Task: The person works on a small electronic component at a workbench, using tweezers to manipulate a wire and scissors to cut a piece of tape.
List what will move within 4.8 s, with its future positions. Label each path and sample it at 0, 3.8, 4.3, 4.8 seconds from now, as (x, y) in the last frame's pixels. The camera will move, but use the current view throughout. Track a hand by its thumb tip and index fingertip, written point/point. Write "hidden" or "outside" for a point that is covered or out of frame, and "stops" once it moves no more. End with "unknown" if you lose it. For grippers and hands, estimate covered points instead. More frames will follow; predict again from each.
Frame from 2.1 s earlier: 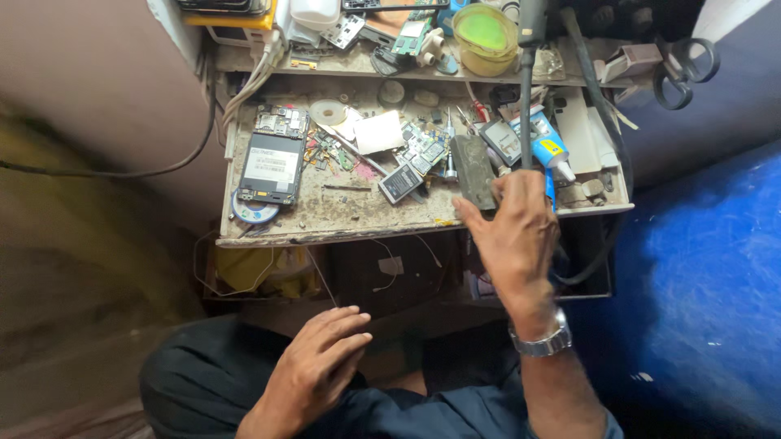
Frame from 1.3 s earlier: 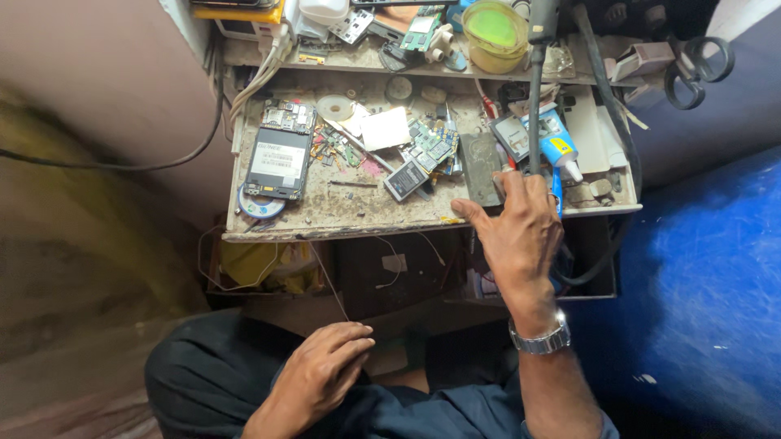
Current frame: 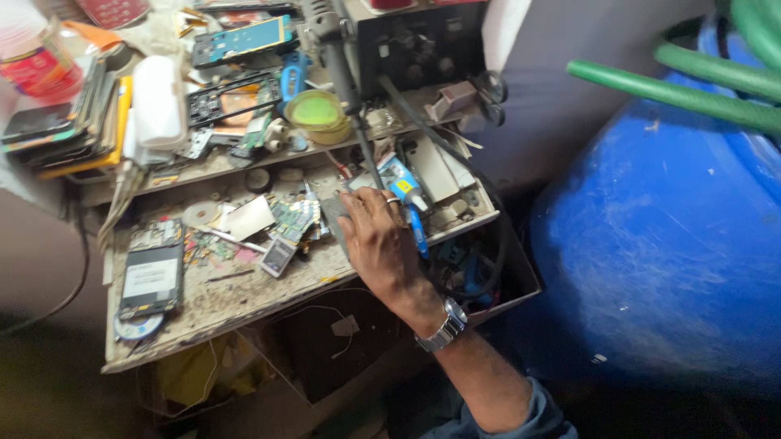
right hand: (341, 225)/(344, 195) outside outside outside

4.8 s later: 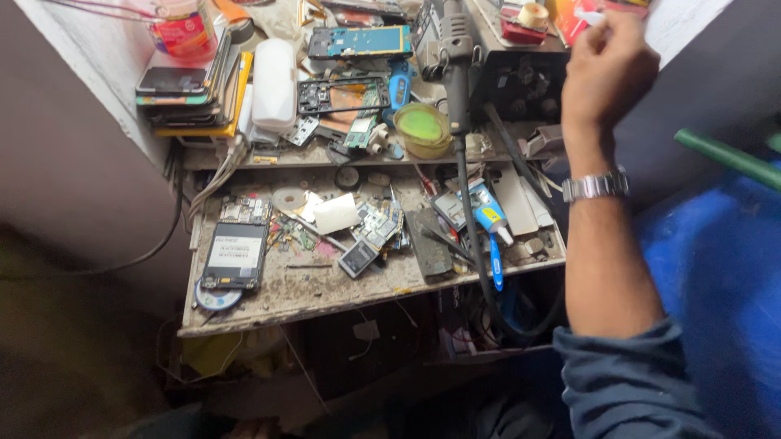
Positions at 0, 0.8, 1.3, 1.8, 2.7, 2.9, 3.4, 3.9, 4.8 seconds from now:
small white plastic vial: (591, 17) (388, 392) (386, 378) (405, 345) (428, 308) (457, 276) (447, 264) (444, 265) (422, 309)
right hand: (601, 23)/(605, 12) (404, 388)/(392, 385) (400, 384)/(392, 369) (420, 357)/(414, 344) (436, 316)/(437, 306) (458, 284)/(462, 273) (451, 268)/(457, 258) (449, 268)/(454, 257) (432, 319)/(429, 305)

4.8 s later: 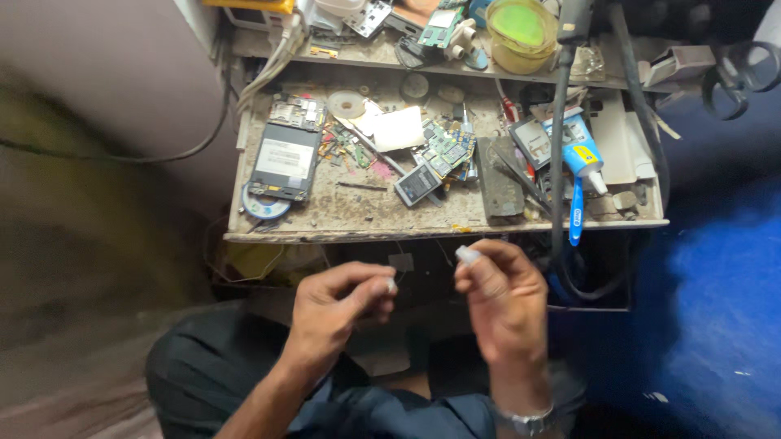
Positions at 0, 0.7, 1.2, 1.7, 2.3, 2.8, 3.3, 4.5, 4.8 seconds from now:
metal tweezers: (517, 178) (517, 178) (517, 178) (517, 178) (517, 178) (512, 172) (553, 159) (454, 227) (497, 236)
small white plastic vial: (467, 255) (422, 289) (487, 241) outside hidden hidden hidden hidden hidden
tiny white cap: (390, 285) (418, 282) hidden hidden hidden hidden hidden hidden hidden
left hand: (377, 287)/(386, 280) (406, 291)/(407, 274) (385, 277)/(381, 228) (296, 334)/(296, 319) (303, 344)/(296, 333) (299, 347)/(298, 329) (306, 346)/(302, 336) (314, 347)/(311, 335) (315, 348)/(313, 335)
right hand: (478, 268)/(477, 251) (429, 297)/(428, 287) (493, 249)/(489, 229) outside outside (521, 182)/(531, 172) (552, 161)/(556, 162) (439, 224)/(452, 219) (483, 228)/(496, 227)

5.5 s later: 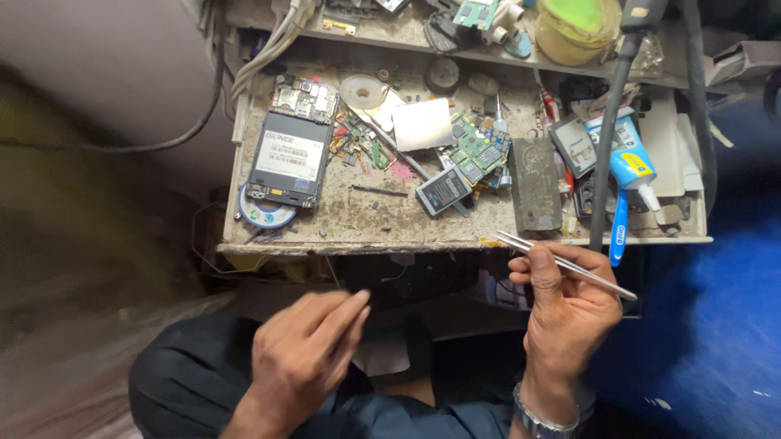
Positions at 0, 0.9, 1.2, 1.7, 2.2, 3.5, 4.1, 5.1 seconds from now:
metal tweezers: (566, 265) (553, 265) (529, 247) (527, 254) (492, 241) (527, 254) (560, 265) (533, 252)
small phone battery: (443, 191) (318, 139) (282, 162) (282, 170) (281, 168) (286, 171) stops
left hand: (361, 315)/(360, 298) (300, 164)/(293, 156) (269, 175)/(256, 172) (274, 183)/(258, 172) (274, 186)/(257, 174) (282, 193)/(268, 172) (294, 194)/(284, 180) (298, 196)/(283, 187)
right hand: (537, 249)/(550, 247) (527, 255)/(536, 249) (502, 235)/(512, 231) (499, 240)/(514, 235) (460, 230)/(475, 224) (501, 239)/(516, 236) (534, 246)/(546, 245) (503, 236)/(515, 233)

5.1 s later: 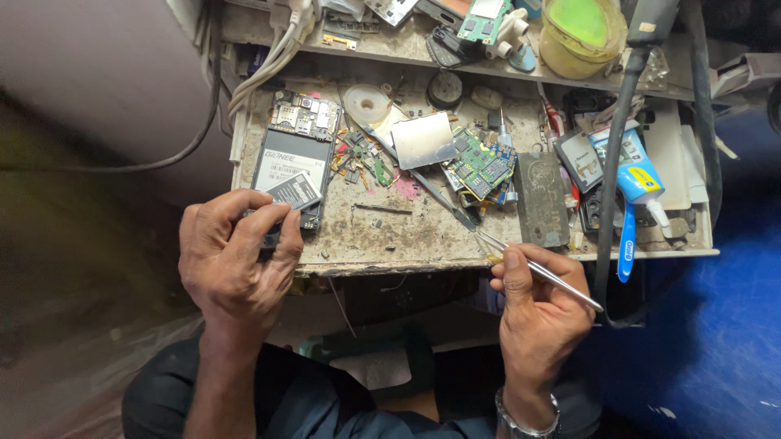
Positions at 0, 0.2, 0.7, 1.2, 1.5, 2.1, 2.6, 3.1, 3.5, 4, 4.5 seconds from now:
metal tweezers: (539, 270) (528, 267) (530, 257) (520, 278) (492, 258) (479, 242) (478, 240) (479, 240) (482, 241) (524, 256) (526, 281)
long metal scalpel: (419, 178) (412, 180) (415, 175) (403, 173) stops
left hand: (300, 215)/(284, 208) (297, 215)/(282, 206) (297, 212)/(283, 207) (297, 214)/(282, 207) (294, 217)/(279, 208) (293, 216)/(276, 207) (290, 215)/(275, 208) (292, 215)/(277, 208) (292, 213)/(276, 206) (355, 253)/(345, 247) (441, 274)/(445, 253)
right hand: (508, 252)/(520, 249) (495, 252)/(506, 247) (501, 241)/(516, 239) (488, 262)/(507, 254) (457, 244)/(472, 238) (446, 230)/(458, 227) (445, 229)/(455, 223) (446, 229)/(456, 224) (448, 228)/(459, 226) (492, 248)/(501, 242) (491, 267)/(502, 263)

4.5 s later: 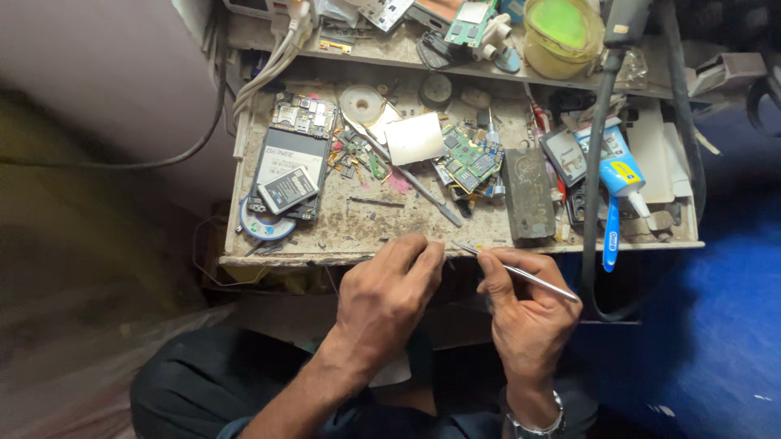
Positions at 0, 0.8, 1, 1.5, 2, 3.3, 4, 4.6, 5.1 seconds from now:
metal tweezers: (517, 271) (500, 278) (517, 274) (516, 271) (522, 266) (561, 284) (565, 285) (566, 284) (546, 291)
left hand: (435, 265)/(438, 243) (438, 266)/(435, 244) (440, 252)/(438, 230) (448, 246)/(442, 242) (450, 241)/(451, 230) (442, 240)/(436, 238) (431, 235)/(441, 220) (432, 212)/(433, 202) (420, 224)/(418, 215)
right hand: (484, 258)/(495, 255) (468, 267)/(483, 255) (480, 269)/(495, 254) (487, 267)/(499, 254) (493, 265)/(504, 250) (538, 279)/(546, 269) (540, 279)/(549, 269) (542, 279)/(549, 270) (523, 286)/(531, 275)

